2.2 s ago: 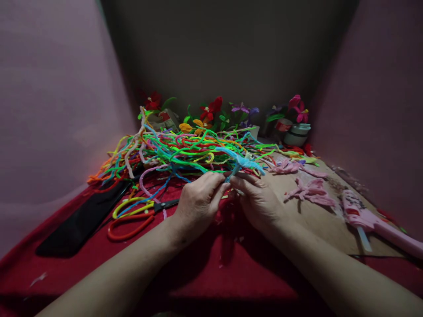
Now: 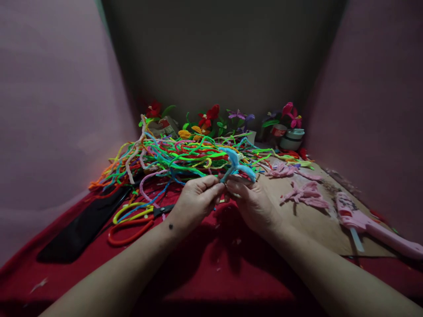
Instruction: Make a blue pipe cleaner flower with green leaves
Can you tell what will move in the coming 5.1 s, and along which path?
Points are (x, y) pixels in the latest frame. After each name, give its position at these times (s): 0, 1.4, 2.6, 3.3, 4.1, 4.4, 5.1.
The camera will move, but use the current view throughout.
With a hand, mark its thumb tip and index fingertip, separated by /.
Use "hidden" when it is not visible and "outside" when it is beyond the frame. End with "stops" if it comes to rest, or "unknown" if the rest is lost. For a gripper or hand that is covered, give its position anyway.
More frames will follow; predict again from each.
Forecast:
left hand: (227, 185)/(217, 199) (228, 189)/(227, 188) (223, 185)/(223, 197) (226, 182)/(219, 197) (227, 185)/(226, 197) (227, 185)/(228, 195) (225, 186)/(229, 200)

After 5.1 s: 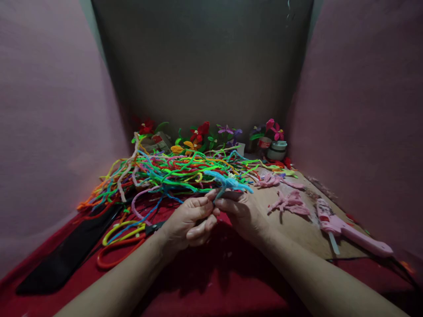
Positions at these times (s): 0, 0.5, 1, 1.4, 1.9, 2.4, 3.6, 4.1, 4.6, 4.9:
blue pipe cleaner flower: (226, 183) (228, 184) (224, 191) (214, 186) (219, 187) (217, 188) (230, 181) (224, 175) (225, 179) (229, 178)
left hand: (214, 201)/(219, 214) (215, 202)/(213, 211) (209, 197)/(211, 196) (220, 208)/(215, 216) (208, 194)/(206, 198) (206, 188)/(202, 199) (221, 202)/(224, 201) (217, 195)/(216, 206) (214, 203)/(216, 213) (220, 203)/(223, 205)
right hand: (217, 203)/(211, 198) (216, 199)/(218, 199) (223, 195)/(222, 206) (218, 192)/(217, 201) (221, 195)/(220, 205) (218, 197)/(215, 206) (221, 191)/(218, 193) (217, 195)/(216, 198) (218, 202)/(211, 193) (221, 196)/(217, 191)

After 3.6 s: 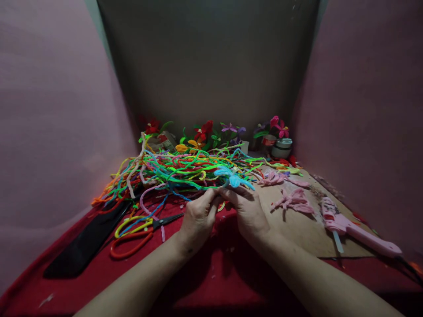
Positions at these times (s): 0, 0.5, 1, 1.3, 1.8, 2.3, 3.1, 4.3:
left hand: (224, 199)/(226, 199) (220, 192)/(218, 203) (216, 200)/(218, 209) (222, 200)/(226, 202) (214, 201)/(219, 203) (217, 196)/(215, 208) (224, 201)/(223, 208) (221, 202)/(223, 206)
right hand: (223, 189)/(221, 191) (219, 192)/(218, 195) (220, 199)/(213, 190) (223, 193)/(220, 188) (218, 195)/(217, 195) stops

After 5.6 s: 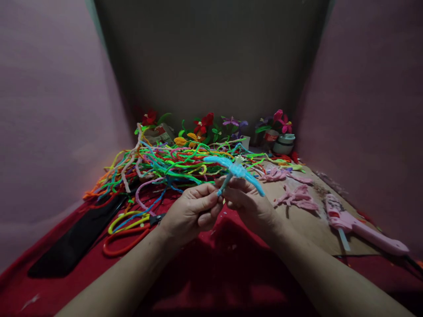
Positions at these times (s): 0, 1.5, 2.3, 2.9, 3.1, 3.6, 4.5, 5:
left hand: (220, 194)/(220, 201) (220, 191)/(216, 204) (218, 200)/(223, 200) (220, 194)/(221, 207) (221, 195)/(222, 206) (222, 198)/(222, 213) (221, 196)/(217, 213) (221, 195)/(223, 204)

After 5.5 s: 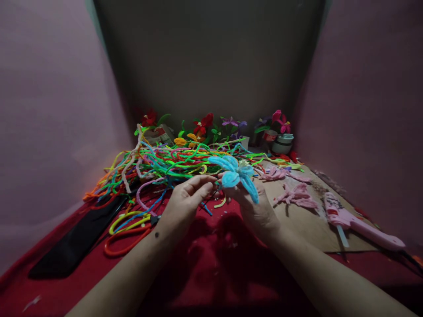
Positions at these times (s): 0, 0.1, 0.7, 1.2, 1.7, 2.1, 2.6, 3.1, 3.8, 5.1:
blue pipe cleaner flower: (237, 173) (236, 176) (230, 184) (237, 176) (236, 170) (233, 171) (231, 170) (230, 173) (235, 175) (234, 174)
left hand: (217, 185)/(219, 184) (207, 180)/(211, 181) (225, 207)/(219, 216) (202, 178)/(212, 189) (221, 198)/(222, 190) (218, 191)/(220, 197) (220, 189)/(215, 198) (222, 192)/(216, 200) (222, 194)/(223, 201) (220, 199)/(222, 200)
right hand: (226, 185)/(222, 181) (226, 186)/(228, 187) (227, 192)/(222, 193) (226, 186)/(225, 185) (227, 188)/(226, 185) (222, 192)/(220, 190) (223, 190)/(218, 185) (222, 194)/(218, 188) (223, 191)/(219, 189) (224, 190)/(225, 188)

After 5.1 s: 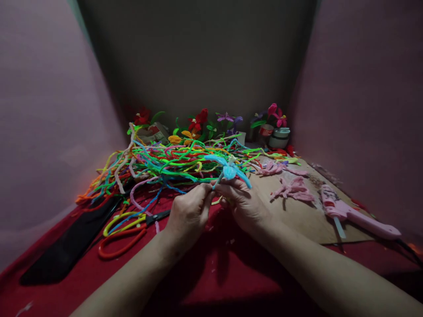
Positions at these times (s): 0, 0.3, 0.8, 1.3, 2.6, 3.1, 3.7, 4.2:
blue pipe cleaner flower: (228, 170) (226, 169) (224, 164) (228, 168) (263, 168) (265, 171) stops
left hand: (215, 196)/(218, 197) (214, 191)/(214, 203) (215, 189)/(213, 203) (218, 191)/(218, 204) (224, 204)/(223, 207) (205, 181)/(206, 181) (184, 155)/(184, 161) (152, 119)/(154, 122)
right hand: (218, 187)/(220, 185) (217, 187)/(217, 189) (218, 189)/(214, 188) (220, 186)/(215, 188) (254, 177)/(258, 191) (266, 188)/(262, 187) (208, 186)/(203, 186) (202, 184)/(193, 179)

